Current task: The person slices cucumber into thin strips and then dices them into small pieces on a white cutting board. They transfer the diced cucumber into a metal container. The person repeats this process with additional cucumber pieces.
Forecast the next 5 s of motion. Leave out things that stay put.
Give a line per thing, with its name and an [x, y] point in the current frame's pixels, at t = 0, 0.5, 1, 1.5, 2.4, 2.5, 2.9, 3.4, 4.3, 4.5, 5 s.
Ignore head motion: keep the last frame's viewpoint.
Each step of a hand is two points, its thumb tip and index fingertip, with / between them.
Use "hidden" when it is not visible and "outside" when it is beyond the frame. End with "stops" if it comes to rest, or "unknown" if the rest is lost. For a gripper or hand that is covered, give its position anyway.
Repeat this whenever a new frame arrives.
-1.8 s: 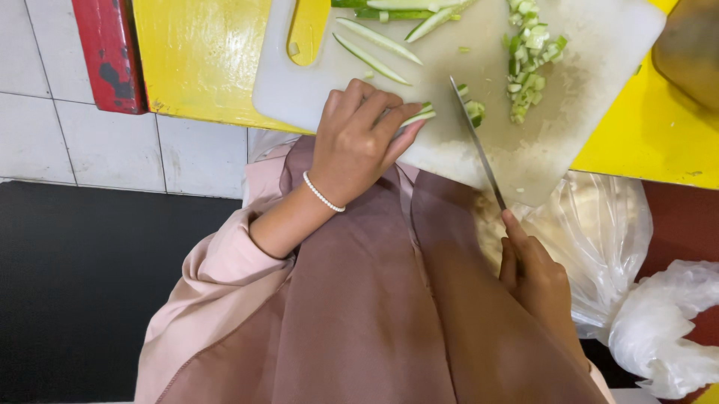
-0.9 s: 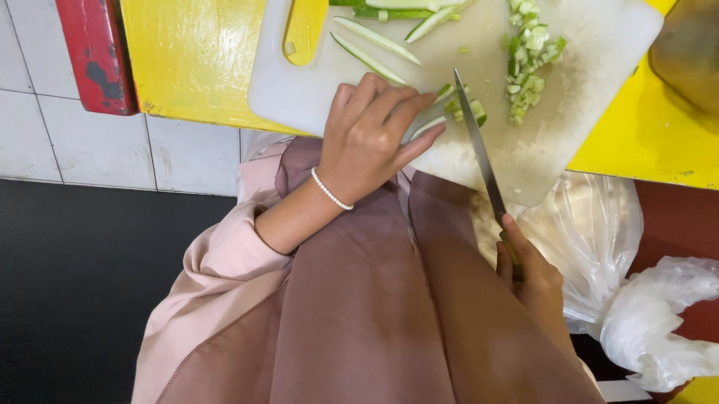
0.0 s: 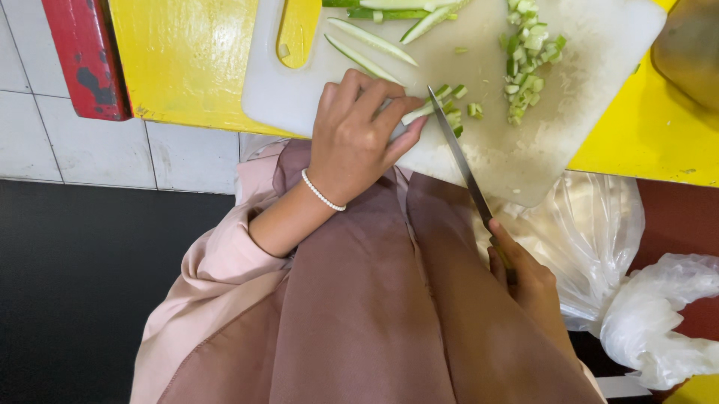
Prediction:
kitchen knife with green and grey handle: [473, 187] [475, 180] [459, 180] [467, 185] [487, 173] [498, 168] [522, 183] [558, 189] [521, 167] [491, 170] [463, 162]
pair of thin pointed cucumber strips: [367, 50] [367, 50] [367, 50] [367, 50] [367, 50] [367, 50] [367, 50] [367, 50] [369, 73] [373, 77] [385, 94]
left hand: [426, 111]/[416, 101] [429, 113]/[417, 104] [417, 115]/[410, 109] [417, 124]/[404, 103] [419, 112]/[407, 119] [446, 109]/[432, 113] [493, 207]/[542, 187] [490, 159]/[530, 116] [389, 74]/[386, 68] [391, 77]/[384, 76] [399, 92]/[389, 96]
right hand: [492, 258]/[491, 223] [492, 252]/[492, 222] [483, 261]/[478, 214] [488, 259]/[487, 224] [508, 240]/[500, 212] [519, 236]/[512, 208] [548, 239]/[523, 212] [611, 265]/[567, 225] [550, 223]/[538, 212] [518, 235]/[513, 211] [491, 239]/[488, 201]

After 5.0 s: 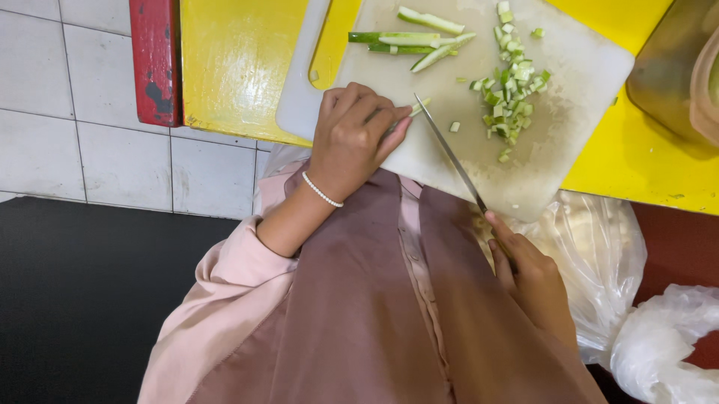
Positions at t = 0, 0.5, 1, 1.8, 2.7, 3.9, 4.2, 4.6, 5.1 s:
kitchen knife with green and grey handle: [466, 180] [464, 169] [447, 165] [429, 149] [420, 153] [382, 127] [374, 132] [381, 122] [468, 158]
pair of thin pointed cucumber strips: [399, 113] [395, 119] [394, 118] [381, 123] [374, 125] [359, 132] [358, 133] [359, 132] [407, 107]
left hand: [410, 112]/[402, 114] [404, 117]/[404, 115] [403, 118]/[403, 116] [380, 126]/[380, 125] [366, 133]/[366, 127] [354, 140]/[344, 117] [354, 135]/[342, 126] [352, 135]/[339, 132] [405, 109]/[395, 93]
right hand: [494, 251]/[489, 214] [503, 232]/[484, 198] [479, 231]/[463, 199] [463, 209]/[446, 182] [453, 217]/[442, 190] [410, 185]/[396, 153] [405, 192]/[391, 163] [410, 182]/[394, 153] [489, 227]/[480, 189]

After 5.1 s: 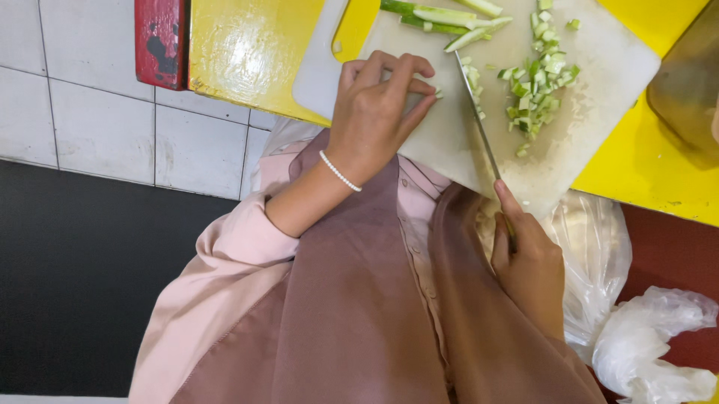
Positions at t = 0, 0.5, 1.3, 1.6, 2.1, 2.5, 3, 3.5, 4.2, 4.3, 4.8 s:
kitchen knife with green and grey handle: [489, 151] [564, 160] [539, 151] [489, 153] [471, 146] [477, 147] [481, 144] [471, 135] [468, 135] [463, 135] [448, 109]
bundle of green-skinned cucumber strips: [445, 20] [452, 23] [438, 29] [399, 78] [399, 79] [398, 80] [402, 86] [397, 84] [402, 84] stops
left hand: [433, 94]/[428, 75] [476, 34]/[467, 44] [442, 48]/[447, 20] [408, 91]/[408, 68] [404, 107]/[379, 39] [412, 94]/[421, 63] [415, 99]/[412, 64] [378, 111]/[367, 73] [416, 93]/[415, 70] stops
right hand: [502, 224]/[499, 185] [554, 241]/[573, 211] [535, 232]/[550, 202] [501, 228]/[507, 193] [486, 223]/[488, 185] [488, 222]/[495, 186] [492, 221]/[498, 181] [486, 214]/[488, 174] [488, 213]/[489, 176] [487, 213]/[485, 174] [471, 187]/[466, 152]

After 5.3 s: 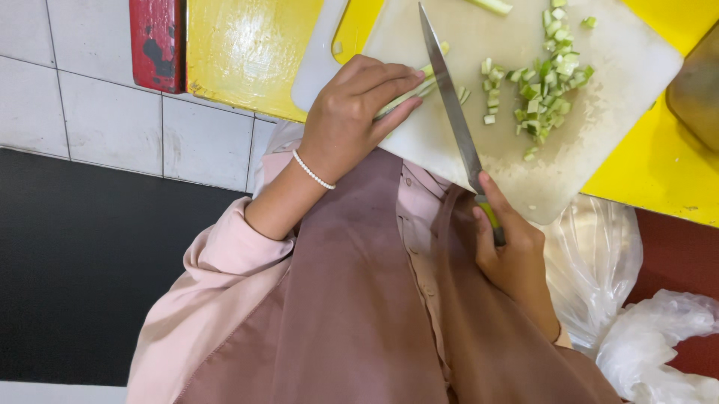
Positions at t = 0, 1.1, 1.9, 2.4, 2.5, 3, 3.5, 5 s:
kitchen knife with green and grey handle: [460, 127] [439, 126] [431, 131] [432, 121] [432, 128] [411, 119] [473, 132] [431, 125]
bundle of green-skinned cucumber strips: [408, 89] [392, 94] [378, 96] [374, 98] [375, 98] [369, 101] [402, 97] [398, 99]
left hand: [420, 97]/[422, 77] [401, 105]/[395, 100] [388, 105]/[376, 112] [394, 120]/[381, 106] [393, 123]/[379, 96] [382, 112]/[368, 111] [415, 105]/[404, 106] [403, 109]/[389, 117]
right hand: [482, 213]/[483, 180] [464, 213]/[464, 176] [458, 212]/[455, 176] [463, 207]/[456, 175] [461, 213]/[459, 182] [447, 196]/[435, 163] [482, 218]/[489, 186] [457, 208]/[452, 172]

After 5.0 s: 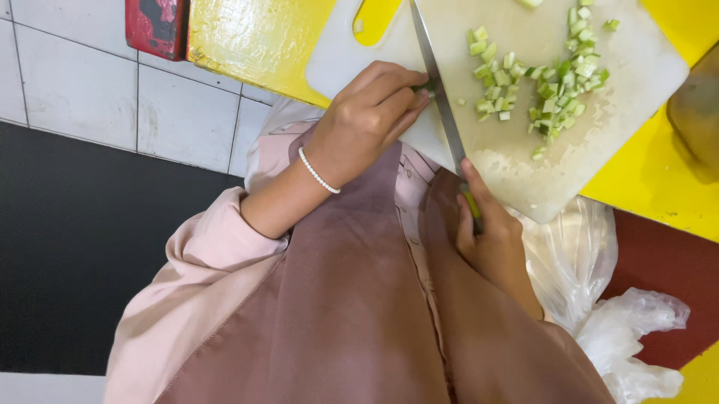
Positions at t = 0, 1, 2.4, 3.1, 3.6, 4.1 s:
kitchen knife with green and grey handle: [446, 117] [438, 123] [550, 155] [583, 219] [628, 197] [458, 169]
left hand: [428, 97]/[412, 104] [417, 100]/[412, 98] [561, 241]/[601, 218] [532, 181]/[587, 152] [495, 15]/[567, 3] unknown
right hand: [465, 203]/[465, 166] [460, 208]/[462, 172] [579, 238]/[565, 214] [614, 269]/[615, 260] [606, 275]/[615, 247] [494, 234]/[488, 204]

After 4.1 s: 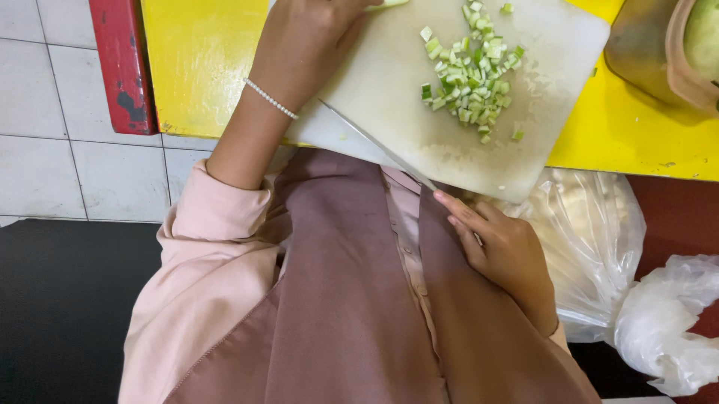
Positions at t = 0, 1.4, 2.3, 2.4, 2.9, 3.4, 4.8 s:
kitchen knife with green and grey handle: [407, 168] [421, 110] [391, 92] [392, 87] [378, 89] [371, 97] [388, 92]
single thick cucumber strip: hidden [374, 98] [370, 100] [371, 102] [364, 107] [358, 107] [366, 106]
right hand: [457, 220]/[441, 193] [446, 188]/[446, 151] [419, 159]/[409, 118] [417, 152]/[405, 105] [405, 149]/[392, 108] [397, 156]/[386, 113] [414, 156]/[403, 118]

